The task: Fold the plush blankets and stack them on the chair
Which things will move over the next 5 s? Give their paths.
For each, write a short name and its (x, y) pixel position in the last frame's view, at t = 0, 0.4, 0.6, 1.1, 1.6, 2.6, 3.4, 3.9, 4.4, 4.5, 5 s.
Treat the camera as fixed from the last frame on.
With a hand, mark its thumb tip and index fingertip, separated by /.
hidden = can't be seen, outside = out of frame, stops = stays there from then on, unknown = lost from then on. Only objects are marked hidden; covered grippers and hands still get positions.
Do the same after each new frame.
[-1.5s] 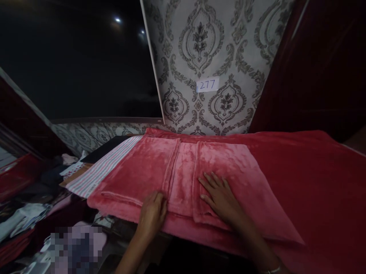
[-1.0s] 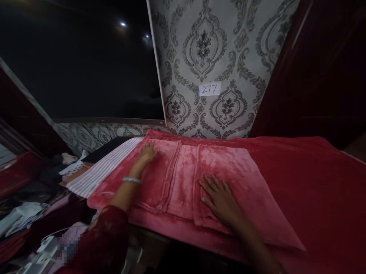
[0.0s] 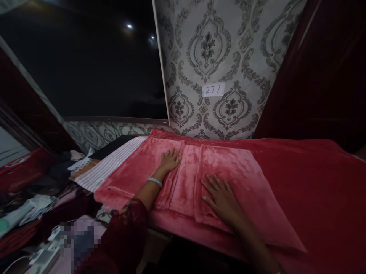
pink plush blanket: (189, 180) (189, 180) (189, 180) (188, 181) (191, 179) (218, 186) (232, 187) (231, 189) (232, 188) (232, 183) (242, 144)
left hand: (180, 158)/(178, 151) (186, 178)/(183, 165) (181, 173)/(180, 163) (132, 171)/(129, 172) (138, 163)/(136, 162) (229, 147)/(232, 143) (247, 144)/(246, 144) (248, 147)/(245, 146) unknown
right hand: (206, 196)/(201, 181) (207, 196)/(201, 181) (207, 196)/(202, 182) (206, 196)/(201, 182) (204, 195)/(201, 179) (237, 201)/(238, 183) (271, 202)/(264, 183) (279, 215)/(276, 197) (270, 223)/(270, 213) (271, 219)/(270, 214) outside/(361, 187)

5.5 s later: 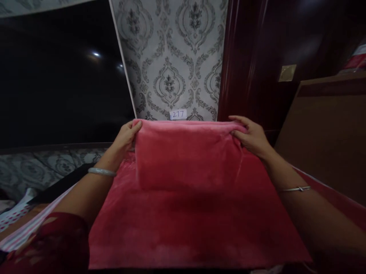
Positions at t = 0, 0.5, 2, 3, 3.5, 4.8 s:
pink plush blanket: (188, 155) (194, 195) stops
left hand: (144, 121)/(143, 127) (141, 226)/(142, 219) (187, 159)/(189, 161) (162, 159)/(162, 156) (162, 159)/(163, 156) (175, 158)/(178, 157)
right hand: (231, 131)/(228, 118) (243, 231)/(231, 226) (192, 161)/(192, 161) (222, 156)/(213, 152) (221, 156)/(213, 153) (199, 156)/(195, 155)

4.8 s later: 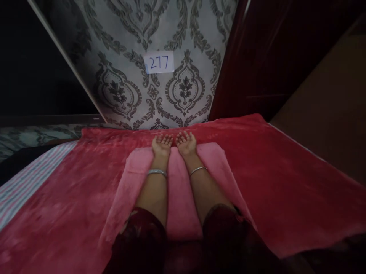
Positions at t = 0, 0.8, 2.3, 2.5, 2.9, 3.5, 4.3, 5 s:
left hand: (157, 137)/(162, 136) (136, 139)/(138, 136) (172, 183)/(174, 167) (185, 217)/(186, 190) (166, 216)/(166, 191) (122, 229)/(126, 207) (126, 209)/(119, 185) (134, 146)/(147, 141)
right hand: (190, 133)/(185, 132) (219, 128)/(210, 127) (222, 166)/(218, 154) (212, 197)/(209, 177) (215, 207)/(210, 183) (239, 238)/(230, 209) (246, 201)/(243, 177) (243, 144)/(221, 137)

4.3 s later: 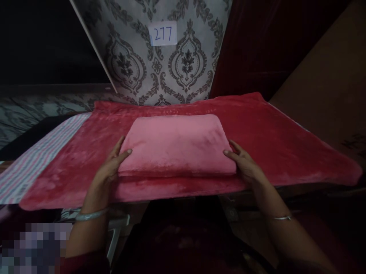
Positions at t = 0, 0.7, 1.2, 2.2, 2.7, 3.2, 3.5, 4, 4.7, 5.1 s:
left hand: (134, 148)/(127, 135) (139, 89)/(148, 89) (160, 106)/(165, 105) (155, 106)/(157, 103) (163, 111)/(164, 108) (161, 110)/(163, 108) (163, 111)/(164, 109) (146, 104)/(147, 102) (144, 112)/(145, 108) (143, 112)/(143, 108)
right hand: (225, 148)/(228, 137) (217, 85)/(205, 88) (193, 103)/(185, 108) (187, 102)/(187, 102) (192, 107)/(189, 107) (193, 108)/(188, 106) (192, 108)/(187, 107) (212, 105)/(206, 103) stops

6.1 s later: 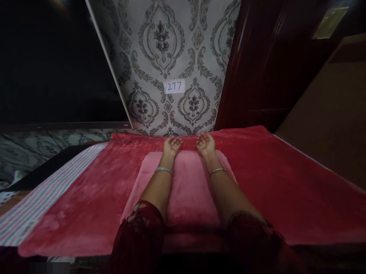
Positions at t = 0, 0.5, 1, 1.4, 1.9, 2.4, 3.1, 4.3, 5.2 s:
left hand: (172, 139)/(172, 137) (172, 144)/(173, 141) (172, 144)/(173, 142) (172, 144)/(173, 142) (155, 143)/(157, 141) (161, 145)/(161, 143) (152, 146)/(152, 144) (187, 171)/(199, 176) (189, 183)/(199, 184)
right hand: (206, 135)/(203, 135) (207, 141)/(203, 140) (207, 142)/(204, 140) (206, 142)/(203, 140) (225, 142)/(221, 139) (222, 142)/(218, 139) (225, 142)/(218, 139) (206, 135)/(195, 138) (193, 149)/(185, 153)

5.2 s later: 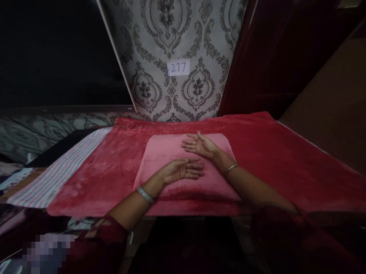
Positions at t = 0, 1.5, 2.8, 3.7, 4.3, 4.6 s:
left hand: (191, 160)/(201, 161) (187, 207)/(198, 186) (183, 131)/(181, 123) (163, 133)/(160, 131) (169, 133)/(167, 131) (166, 134)/(164, 133)
right hand: (196, 131)/(188, 135) (206, 203)/(196, 185) (204, 129)/(207, 125) (208, 135)/(208, 138) (211, 133)/(211, 133) (210, 135)/(210, 137)

